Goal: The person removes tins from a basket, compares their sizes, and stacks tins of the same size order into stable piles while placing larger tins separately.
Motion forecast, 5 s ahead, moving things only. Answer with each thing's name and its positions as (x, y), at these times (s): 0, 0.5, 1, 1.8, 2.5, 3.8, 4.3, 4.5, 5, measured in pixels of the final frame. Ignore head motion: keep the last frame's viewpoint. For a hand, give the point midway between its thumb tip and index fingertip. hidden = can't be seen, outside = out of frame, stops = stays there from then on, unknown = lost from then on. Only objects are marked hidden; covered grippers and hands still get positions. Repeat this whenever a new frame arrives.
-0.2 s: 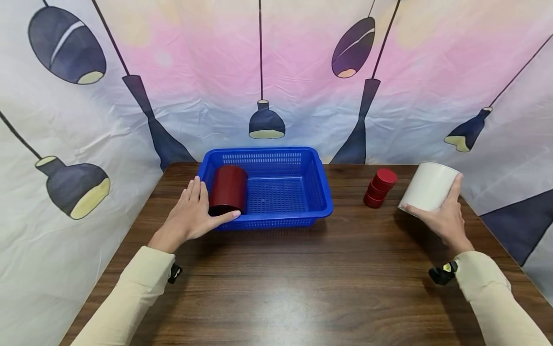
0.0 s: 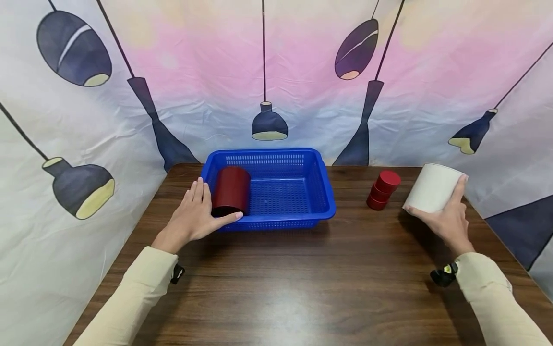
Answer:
right hand: (433, 192) (429, 194) (427, 196) (426, 196) (426, 196) (432, 199) (441, 194) (446, 182) (395, 156)

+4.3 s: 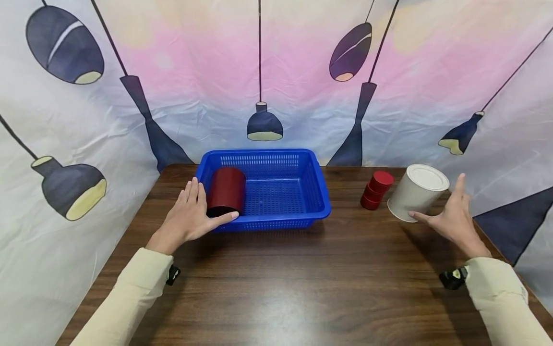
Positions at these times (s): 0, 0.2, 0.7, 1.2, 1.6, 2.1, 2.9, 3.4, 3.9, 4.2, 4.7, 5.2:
large dark red tin: (226, 192) (226, 192) (226, 192) (226, 192) (226, 192) (226, 192) (226, 191) (226, 191) (226, 191) (225, 191) (233, 189) (245, 175)
right hand: (432, 193) (437, 182) (388, 156) (297, 171) (254, 185) (234, 186) (221, 186) (221, 185) (220, 184) (221, 184) (228, 179) (241, 162)

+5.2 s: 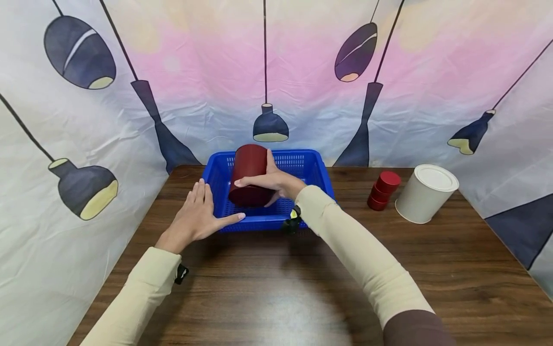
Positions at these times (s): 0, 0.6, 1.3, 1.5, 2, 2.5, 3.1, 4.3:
large dark red tin: (251, 176) (284, 156) (338, 161) (352, 167) (381, 193) (405, 215) (424, 230) (443, 233)
right hand: (247, 163) (284, 143) (341, 150) (358, 157) (389, 188) (410, 216) (427, 232) (443, 238)

